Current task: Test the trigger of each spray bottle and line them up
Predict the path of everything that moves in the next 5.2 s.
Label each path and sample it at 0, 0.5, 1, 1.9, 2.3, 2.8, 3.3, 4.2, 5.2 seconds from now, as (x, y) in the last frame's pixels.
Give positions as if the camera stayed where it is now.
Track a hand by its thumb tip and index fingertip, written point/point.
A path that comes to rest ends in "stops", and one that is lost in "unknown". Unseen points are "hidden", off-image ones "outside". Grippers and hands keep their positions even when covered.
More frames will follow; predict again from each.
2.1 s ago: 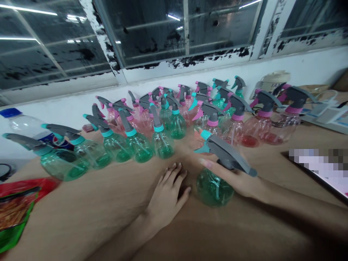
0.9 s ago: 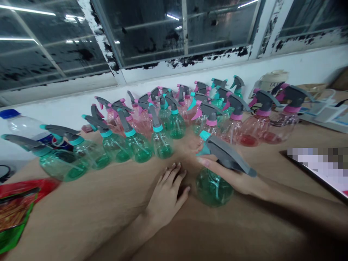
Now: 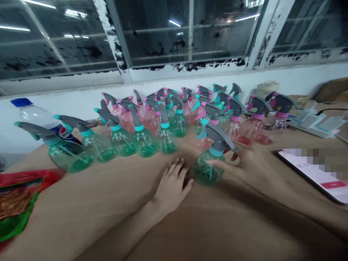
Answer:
green spray bottle: (212, 159) (190, 137) (187, 132) stops
pink spray bottle: (213, 120) (213, 120) (213, 120) (216, 145) (218, 187) (222, 194) (224, 171) (221, 159) (223, 159)
left hand: (191, 180)/(189, 168) (187, 179)/(186, 169) (186, 178)/(186, 168) (191, 181)/(186, 164) (219, 224)/(205, 175) (221, 232)/(212, 179) (207, 196)/(201, 174) (190, 183)/(186, 169) (190, 182)/(187, 169)
right hand: (212, 161)/(219, 158) (185, 133)/(195, 135) (188, 132)/(197, 119) (212, 143)/(222, 138) (217, 201)/(223, 171) (209, 181)/(204, 165) (212, 149)/(211, 149) (207, 144)/(206, 141) (209, 146)/(206, 140)

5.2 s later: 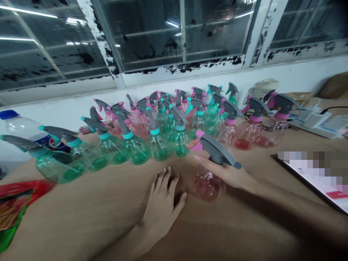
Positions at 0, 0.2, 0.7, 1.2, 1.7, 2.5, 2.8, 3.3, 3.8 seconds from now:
pink spray bottle: (210, 173) (211, 174) (210, 174) (209, 175) (211, 177) (209, 178) (209, 179) (211, 181) (212, 185)
right hand: (196, 157)/(194, 150) (198, 154)/(201, 156) (198, 158)/(197, 142) (196, 158)/(200, 153) (199, 159)/(205, 161) (197, 160)/(197, 143) (197, 162)/(204, 162) (199, 161)/(205, 163) (197, 175)/(200, 163)

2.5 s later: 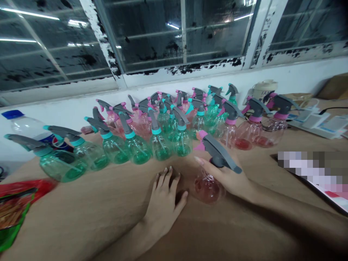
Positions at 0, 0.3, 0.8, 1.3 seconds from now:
pink spray bottle: (210, 176) (210, 177) (212, 178) (213, 183)
right hand: (198, 159)/(198, 142) (198, 160)/(205, 161) (201, 159)/(206, 161) (199, 173)/(201, 162)

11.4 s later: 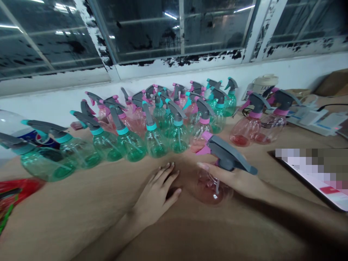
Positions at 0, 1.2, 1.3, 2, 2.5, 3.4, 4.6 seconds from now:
pink spray bottle: (215, 176) (214, 177) (214, 177) (217, 182) (220, 186) (229, 128) (226, 125)
pink spray bottle: (249, 125) (249, 125) (249, 125) (249, 125) (249, 125) (249, 125) (262, 122)
right hand: (200, 164)/(203, 170) (200, 162)/(197, 162) (200, 162)/(198, 160) unknown

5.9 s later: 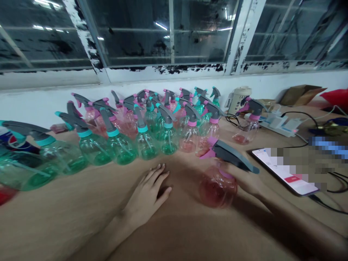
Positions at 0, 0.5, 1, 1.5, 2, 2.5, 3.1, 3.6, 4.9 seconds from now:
pink spray bottle: (220, 178) (224, 170) (217, 165) (201, 164) (201, 164) (199, 161) (202, 164) (202, 162) (208, 168)
right hand: (213, 163)/(211, 154) (209, 159)/(210, 166) (198, 164)/(197, 149) (188, 159)/(184, 155) (188, 160)/(193, 162) (188, 160)/(183, 146) (191, 158)/(200, 165) (191, 167)/(185, 145) (191, 167)/(190, 155)

